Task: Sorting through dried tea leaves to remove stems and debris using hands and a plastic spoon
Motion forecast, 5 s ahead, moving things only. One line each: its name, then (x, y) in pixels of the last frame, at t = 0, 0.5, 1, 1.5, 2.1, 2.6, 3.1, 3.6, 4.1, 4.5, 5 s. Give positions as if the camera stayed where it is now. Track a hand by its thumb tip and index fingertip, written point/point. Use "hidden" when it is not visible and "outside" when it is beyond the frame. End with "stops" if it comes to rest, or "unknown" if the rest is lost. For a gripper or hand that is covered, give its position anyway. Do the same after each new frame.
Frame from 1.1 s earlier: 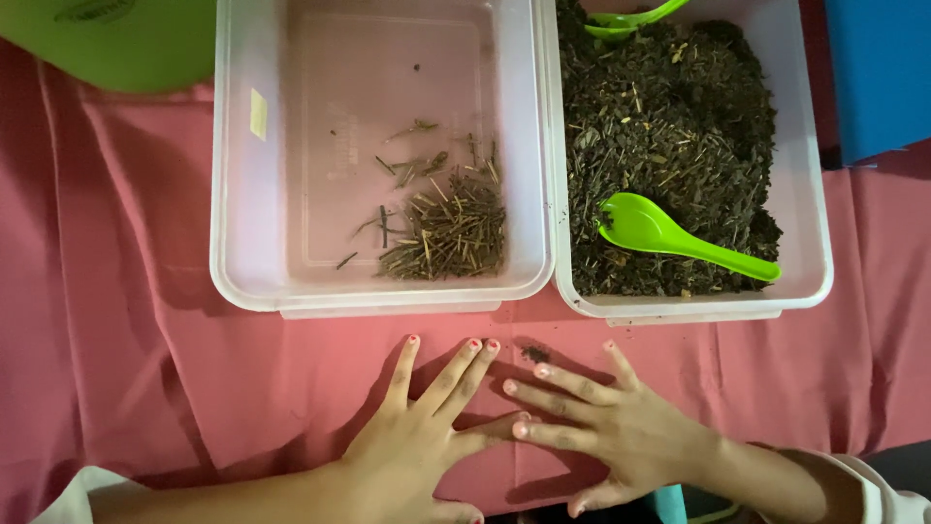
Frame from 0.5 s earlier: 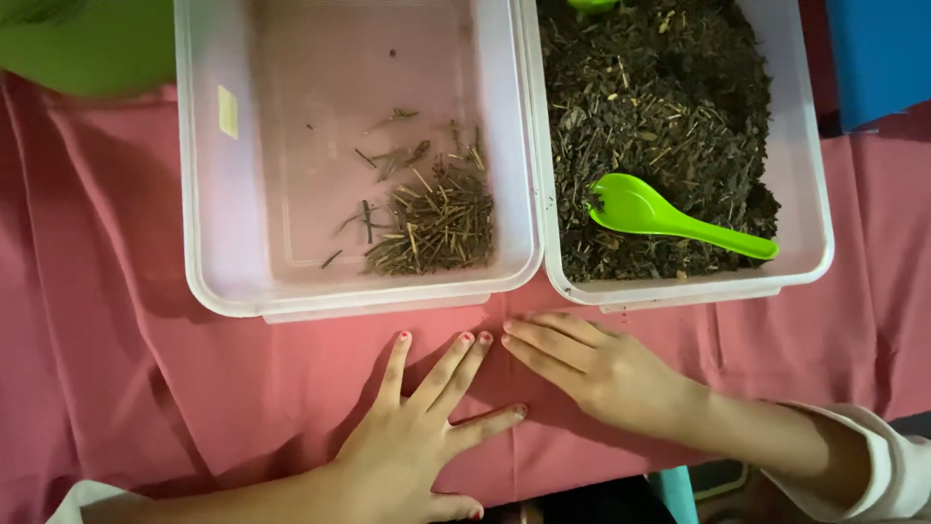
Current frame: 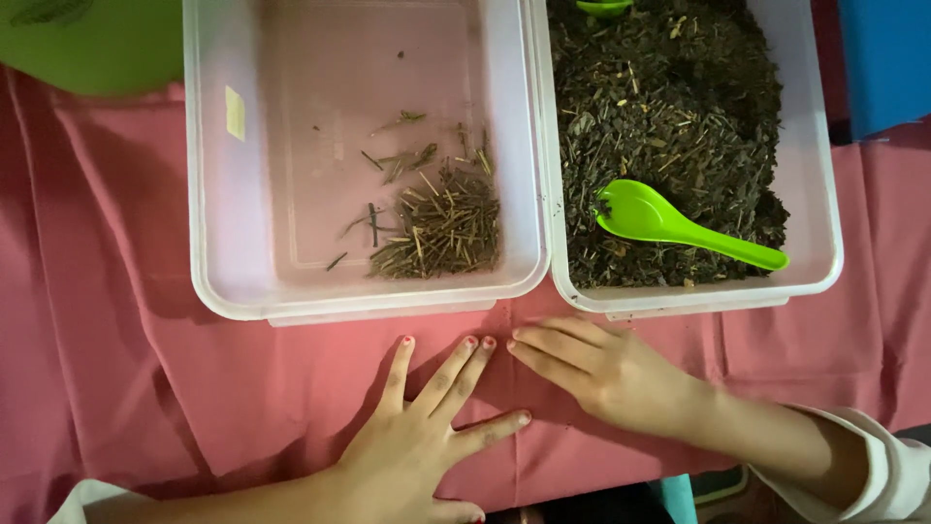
green plastic spoon: (678, 227) (678, 227) (678, 227) (678, 227) (678, 227) (678, 227) (678, 227) (678, 227) (678, 227) (678, 227) (658, 192)
left hand: (484, 521)/(531, 413) (483, 519)/(529, 413) (482, 521)/(528, 415) (479, 521)/(525, 415) (480, 521)/(528, 416) (494, 514)/(529, 411) (504, 494)/(537, 410) (509, 491)/(491, 407) (515, 483)/(502, 431) (525, 438)/(545, 394) (633, 308)/(663, 220)
right hand: (562, 365)/(515, 347) (572, 358)/(529, 349) (564, 382)/(527, 357) (554, 380)/(533, 365) (644, 328)/(637, 339) (659, 315)/(661, 299) (538, 470)/(551, 342) (528, 508)/(500, 385) (573, 478)/(542, 394) (697, 268)/(762, 188) (674, 181)/(662, 162)

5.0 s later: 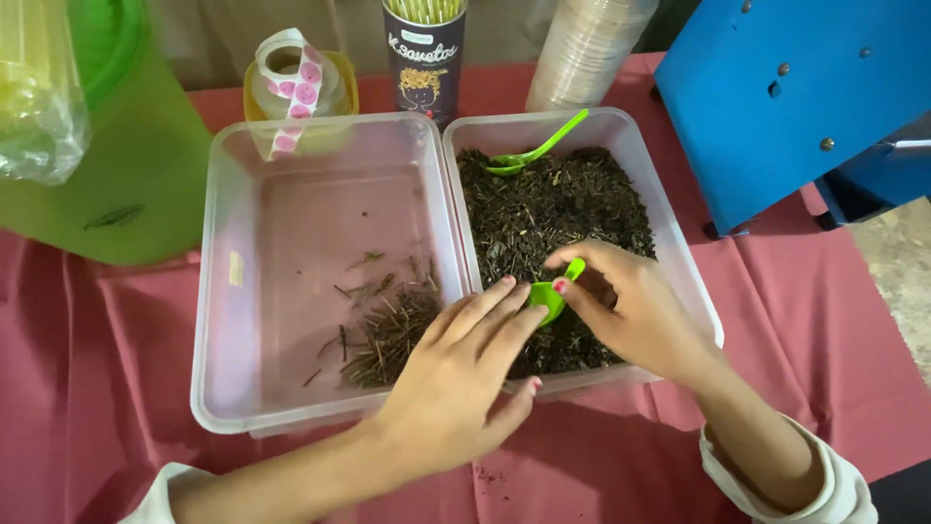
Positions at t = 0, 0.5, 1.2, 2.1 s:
green plastic spoon: (556, 293) (573, 211) (572, 245) (567, 286)
left hand: (534, 384)/(541, 315) (510, 373)/(520, 352) (514, 375)/(520, 360) (528, 391)/(519, 372)
right hand: (560, 284)/(550, 272) (584, 231)/(565, 217) (591, 253)/(573, 249) (559, 292)/(573, 287)

